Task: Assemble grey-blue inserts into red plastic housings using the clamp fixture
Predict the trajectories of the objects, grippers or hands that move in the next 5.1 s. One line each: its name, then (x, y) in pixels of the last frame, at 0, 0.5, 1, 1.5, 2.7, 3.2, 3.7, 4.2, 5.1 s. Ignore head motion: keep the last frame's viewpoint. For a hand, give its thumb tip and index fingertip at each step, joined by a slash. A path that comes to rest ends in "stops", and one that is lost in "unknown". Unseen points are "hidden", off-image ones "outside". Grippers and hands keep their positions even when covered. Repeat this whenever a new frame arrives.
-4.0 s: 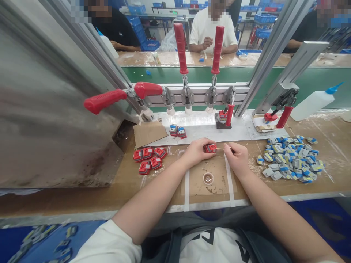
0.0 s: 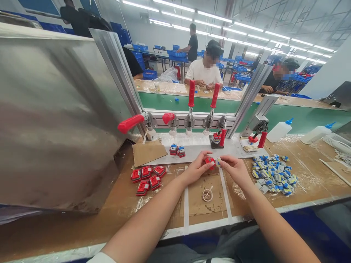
red plastic housing: (210, 162) (211, 164) (225, 166) (220, 155) (216, 140) stops
red plastic housing: (160, 171) (160, 171) (160, 171) (160, 171) (160, 171) (160, 171) (160, 171) (160, 171) (185, 167)
red housing with insert: (216, 136) (216, 136) (216, 136) (216, 136) (221, 165) (228, 166) (228, 166) (229, 166) (189, 151)
left hand: (212, 164)/(213, 155) (214, 169)/(214, 158) (217, 163)/(223, 159) (221, 159)/(220, 153) (217, 144)/(216, 138) (219, 139)/(217, 135) (219, 139)/(217, 135) (206, 158)/(204, 153) (187, 173)/(190, 162)
right hand: (220, 162)/(218, 159) (216, 165)/(214, 163) (216, 166)/(215, 157) (228, 150)/(225, 151) (219, 166)/(223, 163) unknown

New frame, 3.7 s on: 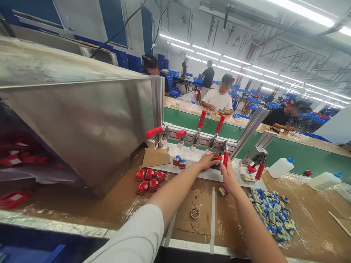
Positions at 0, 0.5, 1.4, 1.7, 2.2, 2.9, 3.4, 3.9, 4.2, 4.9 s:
wooden glue stick: (197, 209) (197, 209) (197, 209) (197, 209) (196, 212) (211, 181) (211, 181) (210, 185) (212, 182) (206, 197)
red plastic housing: (160, 175) (160, 175) (183, 179) (201, 182) (205, 182) (204, 183) (204, 183) (204, 183) (205, 185) (204, 182)
red housing with insert: (223, 190) (223, 191) (189, 166) stops
left hand: (219, 161)/(218, 157) (203, 176)/(202, 171) (183, 186)/(187, 176) (202, 189)/(207, 179) (207, 190)/(210, 179) (205, 190)/(209, 181) (204, 190)/(208, 181) (204, 190)/(210, 182) (205, 191)/(211, 183) (206, 189)/(210, 179)

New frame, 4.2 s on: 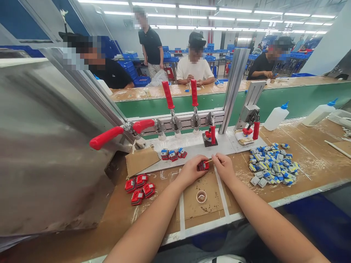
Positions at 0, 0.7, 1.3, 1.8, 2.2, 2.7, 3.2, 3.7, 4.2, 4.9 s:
wooden glue stick: (209, 161) (207, 177) (200, 191) stops
red plastic housing: (203, 166) (201, 163) (205, 157) (234, 156) (233, 155) (239, 158) (247, 157) (262, 144) (252, 134) (240, 127)
large red-handled toggle clamp lever: (256, 131) (256, 131) (256, 128) (266, 89) stops
left hand: (206, 171)/(209, 161) (206, 169)/(206, 158) (211, 164)/(210, 152) (238, 165)/(237, 151) (238, 164)/(237, 151) (238, 165)/(244, 153) (241, 162)/(256, 147) (257, 155)/(279, 148) (262, 133)/(254, 131) (247, 131)/(238, 127)
right hand: (213, 156)/(219, 165) (208, 170)/(218, 176) (258, 135)/(263, 136) (297, 96)/(294, 89) (256, 158)/(260, 156) (257, 161)/(250, 156) (256, 160)/(246, 151) (260, 153)/(251, 147) (252, 138)/(249, 132) (242, 133)/(244, 127)

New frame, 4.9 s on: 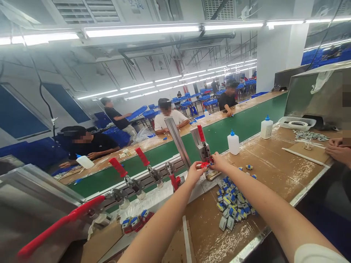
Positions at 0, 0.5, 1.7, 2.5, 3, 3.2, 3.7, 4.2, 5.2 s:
red housing with insert: (147, 216) (147, 216) (147, 216) (147, 216) (147, 216) (147, 216) (147, 216) (147, 219) (136, 223)
red housing with insert: (212, 162) (200, 231) (198, 229) (198, 229) (198, 229) (198, 229) (197, 235) (172, 214) (146, 218)
large red-handled toggle clamp lever: (201, 134) (201, 134) (217, 163) (215, 163) (212, 162) (213, 165) stops
right hand: (210, 168)/(210, 161) (202, 247)/(203, 224) (213, 167)/(213, 155) (212, 168)/(216, 170) (209, 176)/(212, 169) (191, 208)/(195, 201) (190, 238)/(195, 228) (165, 222)/(167, 211) (142, 231)/(144, 215)

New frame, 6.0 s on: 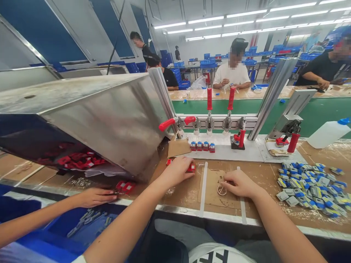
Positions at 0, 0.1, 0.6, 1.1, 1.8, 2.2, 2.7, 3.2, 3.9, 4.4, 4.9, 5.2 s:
wooden glue stick: (223, 186) (223, 185) (232, 176) (232, 159) (231, 163) (231, 159) (232, 163) (231, 163) (225, 184) (232, 163) (230, 163) (228, 179)
red plastic housing: (190, 168) (207, 164) (226, 162) stops
left hand: (195, 173)/(195, 165) (209, 171)/(210, 162) (230, 170)/(228, 159) stops
right hand: (222, 184)/(232, 188) (220, 184)/(229, 188) (232, 167)/(240, 175) (235, 155)/(239, 164) (235, 158)/(242, 167) (235, 155)/(240, 165) (235, 158)/(241, 167) (234, 159)/(241, 168) (223, 182)/(235, 185) (236, 156)/(240, 167) (233, 157)/(240, 167) (228, 171)/(237, 180)

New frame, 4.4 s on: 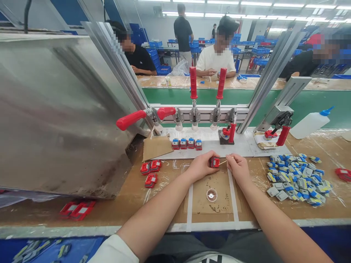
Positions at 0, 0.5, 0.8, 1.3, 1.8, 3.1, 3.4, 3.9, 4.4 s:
wooden glue stick: (223, 163) (221, 163) (219, 184) (213, 191) stops
red plastic housing: (214, 162) (215, 162) (215, 161) (213, 159) (212, 153) (216, 168) (214, 170) (213, 159) (220, 163)
grey-blue insert: hidden hidden hidden hidden (285, 153) (226, 158) (221, 165) (218, 158) (226, 161)
left hand: (218, 171)/(218, 160) (218, 171)/(218, 160) (219, 170)/(217, 158) (221, 166)/(217, 156) (221, 161)/(213, 149) (214, 166)/(222, 168) (212, 163)/(217, 174) (223, 168)/(218, 155) (222, 166)/(224, 156)
right hand: (226, 155)/(232, 166) (224, 157)/(231, 166) (219, 176)/(230, 184) (235, 170)/(243, 174) (288, 158)/(282, 153) (230, 163)/(225, 152) (224, 171)/(217, 160) (224, 158)/(220, 152) (230, 163)/(225, 158)

